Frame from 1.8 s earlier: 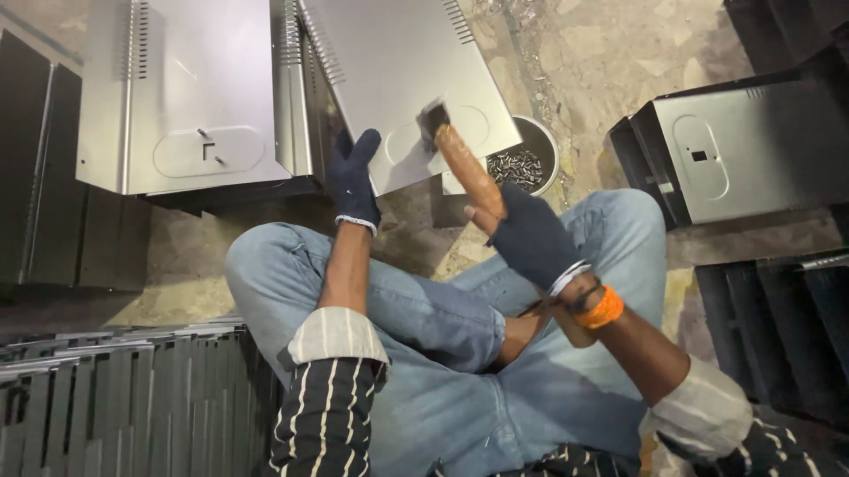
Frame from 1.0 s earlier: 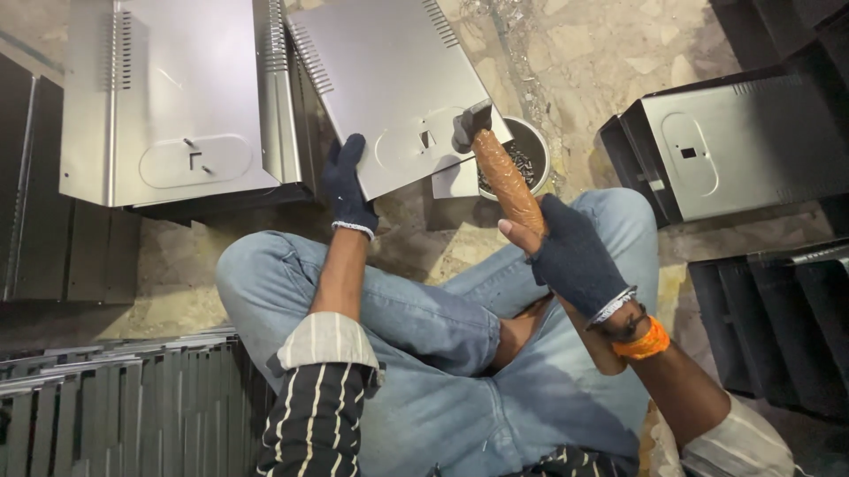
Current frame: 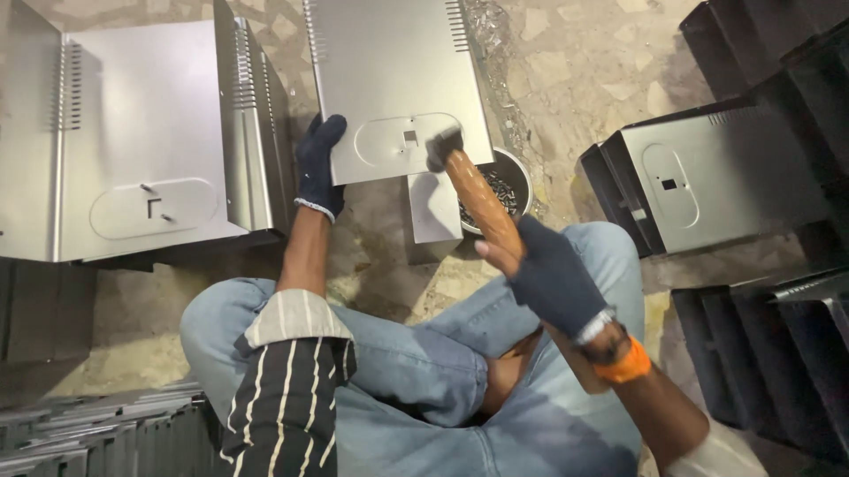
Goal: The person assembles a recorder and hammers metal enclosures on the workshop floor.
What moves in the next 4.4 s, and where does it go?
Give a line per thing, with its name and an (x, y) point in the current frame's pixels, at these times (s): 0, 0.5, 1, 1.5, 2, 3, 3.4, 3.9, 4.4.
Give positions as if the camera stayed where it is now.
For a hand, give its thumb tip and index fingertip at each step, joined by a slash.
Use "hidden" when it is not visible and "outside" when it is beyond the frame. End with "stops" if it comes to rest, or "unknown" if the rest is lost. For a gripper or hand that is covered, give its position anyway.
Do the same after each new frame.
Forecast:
wooden-handled hammer: (507, 241) (479, 200) (478, 208) (476, 216) (555, 260) (536, 347) (536, 359) (512, 306) (431, 291)
silver vented metal enclosure cover: (398, 80) (402, 81) (398, 85) (402, 85) (403, 100) (390, 145) (406, 157) (396, 158) (325, 134)
left hand: (338, 121)/(343, 106) (339, 120)/(342, 104) (339, 122)/(344, 107) (340, 124)/(342, 109) (344, 146)/(345, 118) (338, 199)/(335, 180) (355, 202)/(358, 202) (341, 204)/(362, 224) (396, 241)/(392, 218)
right hand: (479, 249)/(505, 254) (454, 214)/(481, 209) (452, 211)/(487, 210) (448, 214)/(478, 215) (531, 259)/(546, 274) (507, 351)/(525, 352) (511, 356)/(530, 361) (483, 310)/(497, 307) (399, 301)/(419, 296)

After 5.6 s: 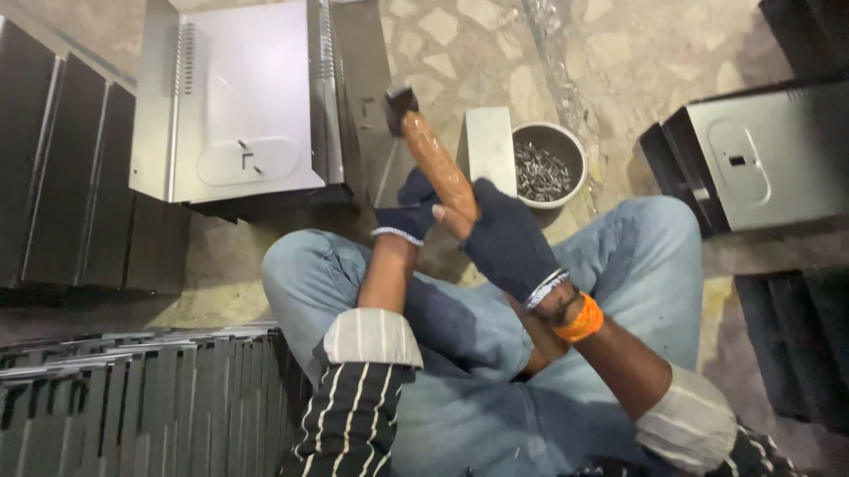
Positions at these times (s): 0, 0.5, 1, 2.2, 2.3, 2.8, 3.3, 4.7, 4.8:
wooden-handled hammer: (464, 212) (464, 214) (454, 238) (456, 192) (450, 218) (441, 209) (443, 223) (457, 181) (463, 172)
silver vented metal enclosure cover: (369, 99) (364, 102) (378, 94) (378, 114) (362, 105) (346, 97) (329, 96) (351, 91) (353, 93)
left hand: (444, 199)/(442, 177) (442, 197)/(444, 180) (449, 191)/(450, 177) (447, 185)/(437, 177) (448, 183)/(439, 175) (437, 206)/(446, 196) (390, 158)/(422, 145) (367, 157)/(399, 160) (362, 161)/(401, 161)
right hand: (432, 215)/(466, 214) (434, 215)/(462, 220) (428, 223)/(448, 218) (432, 201)/(447, 197) (424, 214)/(445, 214) (415, 208)/(431, 206) (415, 221)/(429, 209) (432, 192)/(457, 186) (431, 186)/(456, 176)

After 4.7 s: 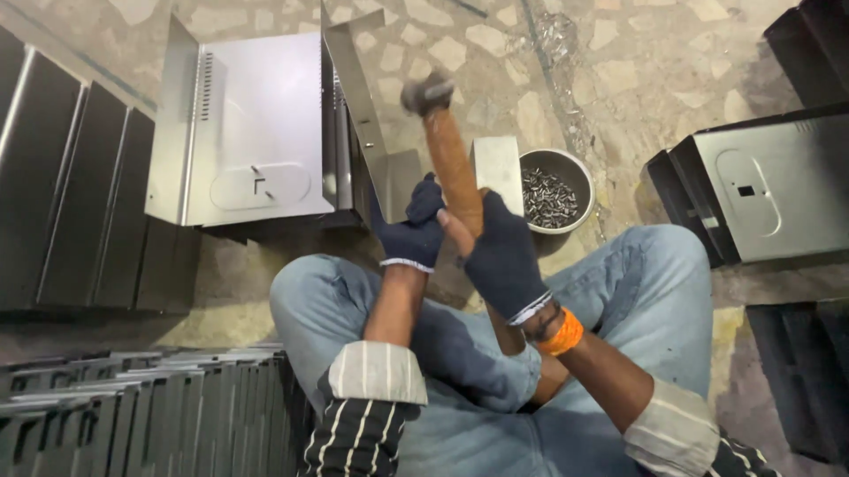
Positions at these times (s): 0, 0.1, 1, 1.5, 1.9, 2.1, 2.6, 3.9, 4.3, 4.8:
wooden-handled hammer: (466, 209) (472, 202) (454, 243) (450, 224) (441, 261) (451, 256) (453, 272) (453, 240) (461, 209) (467, 256)
silver vented metal enclosure cover: (361, 119) (363, 121) (373, 133) (360, 128) (351, 126) (375, 128) (363, 133) (388, 135) (362, 141) (384, 134)
left hand: (376, 182)/(408, 185) (372, 186)/(410, 186) (380, 190)/(408, 173) (388, 204)/(399, 186) (382, 201)/(403, 178) (378, 200)/(405, 175) (376, 190)/(441, 178) (394, 199)/(422, 184) (397, 196)/(429, 187) (399, 195)/(423, 176)
right hand: (440, 221)/(466, 214) (440, 216)/(464, 205) (429, 240)/(452, 239) (426, 224)/(437, 220) (421, 257)/(432, 243) (426, 251)/(444, 250) (433, 262)/(451, 268) (429, 237)/(449, 236) (438, 215)/(457, 212) (443, 249)/(462, 252)

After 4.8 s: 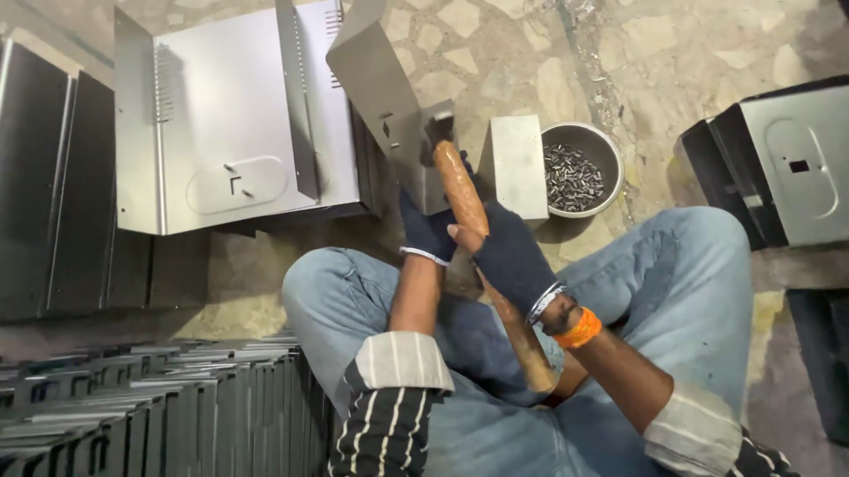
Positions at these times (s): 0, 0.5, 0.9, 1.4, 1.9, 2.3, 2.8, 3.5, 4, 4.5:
wooden-handled hammer: (478, 238) (468, 251) (480, 239) (470, 262) (475, 300) (475, 228) (486, 223) (498, 308) (515, 352) (530, 331)
silver vented metal enclosure cover: (385, 103) (368, 112) (391, 105) (355, 92) (347, 92) (343, 93) (345, 103) (316, 135) (345, 157) (364, 151)
left hand: (404, 170)/(429, 148) (430, 170)/(428, 136) (419, 158)/(436, 131) (424, 164)/(442, 142) (405, 165)/(438, 132) (392, 155)/(429, 130) (402, 157)/(433, 124) (421, 160)/(431, 180) (418, 159)/(439, 175) (405, 165)/(437, 172)
right hand: (450, 232)/(473, 233) (439, 238)/(458, 239) (457, 222)/(469, 238) (446, 261)/(464, 265) (449, 283)/(463, 274) (443, 241)/(460, 236) (456, 241)/(468, 238) (462, 289)/(484, 304) (466, 341)/(486, 333) (475, 317)/(500, 323)

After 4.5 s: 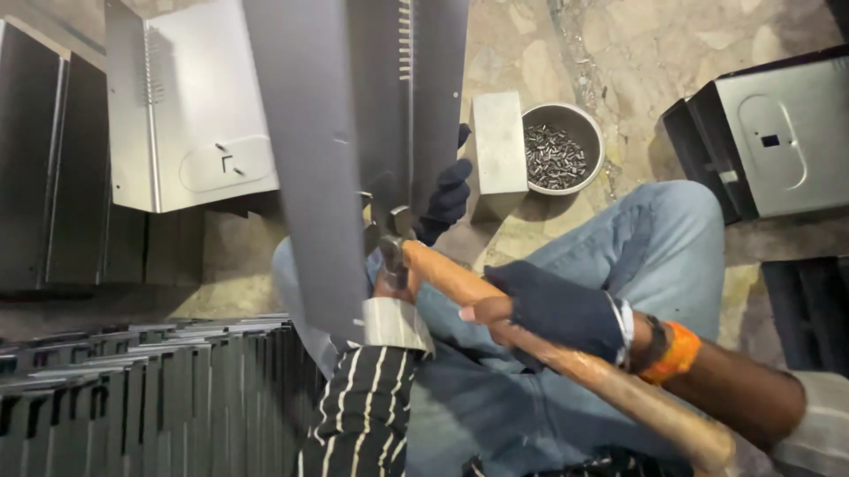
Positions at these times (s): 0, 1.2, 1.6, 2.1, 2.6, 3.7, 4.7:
wooden-handled hammer: (524, 322) (650, 243) (602, 247) (549, 197) (577, 152) (582, 157) (580, 161)
silver vented metal enclosure cover: (358, 139) (491, 75) (488, 46) (499, 41) (503, 38) (503, 33) (506, 29)
left hand: (399, 154)/(432, 162) (435, 135)/(440, 119) (433, 109)/(435, 91) (439, 97)/(441, 83) (447, 94)/(446, 86) (454, 90)/(447, 77) (453, 90)/(445, 79)
right hand: (469, 307)/(494, 314) (621, 229)/(628, 240) (570, 236)/(582, 246) (521, 186)/(537, 193) (544, 156)/(570, 143) (552, 157)/(575, 154) (550, 155)/(570, 156)

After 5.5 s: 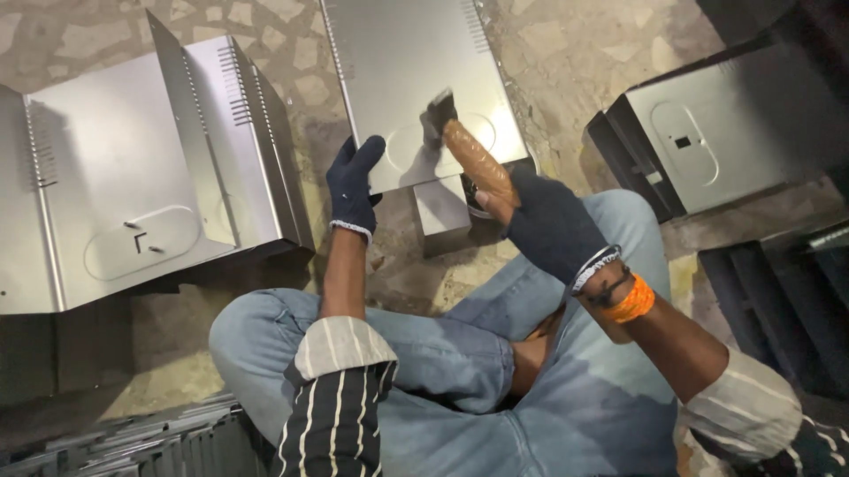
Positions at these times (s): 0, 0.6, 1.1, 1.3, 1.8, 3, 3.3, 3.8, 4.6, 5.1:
wooden-handled hammer: (511, 201) (513, 203) (564, 161) (553, 129) (533, 142) stops
silver vented metal enclosure cover: (418, 77) (419, 74) (410, 95) (398, 91) (292, 88) (263, 128) (281, 137) (325, 128) (417, 123) (416, 128)
left hand: (378, 144)/(369, 133) (376, 140)/(367, 131) (355, 149)/(365, 138) (346, 159)/(355, 154) (350, 150)/(385, 127) (335, 171)/(372, 138) (340, 175)/(382, 144) (351, 172)/(398, 147) (358, 182)/(358, 155) (357, 182)/(358, 160)
right hand: (480, 198)/(503, 192) (481, 202)/(513, 200) (549, 135)/(558, 156) (535, 109)/(548, 115) (501, 172)/(497, 160) (445, 177)/(449, 175) (435, 196)/(435, 188) (427, 201)/(425, 189) (514, 171)/(504, 159) (503, 182)/(500, 159)

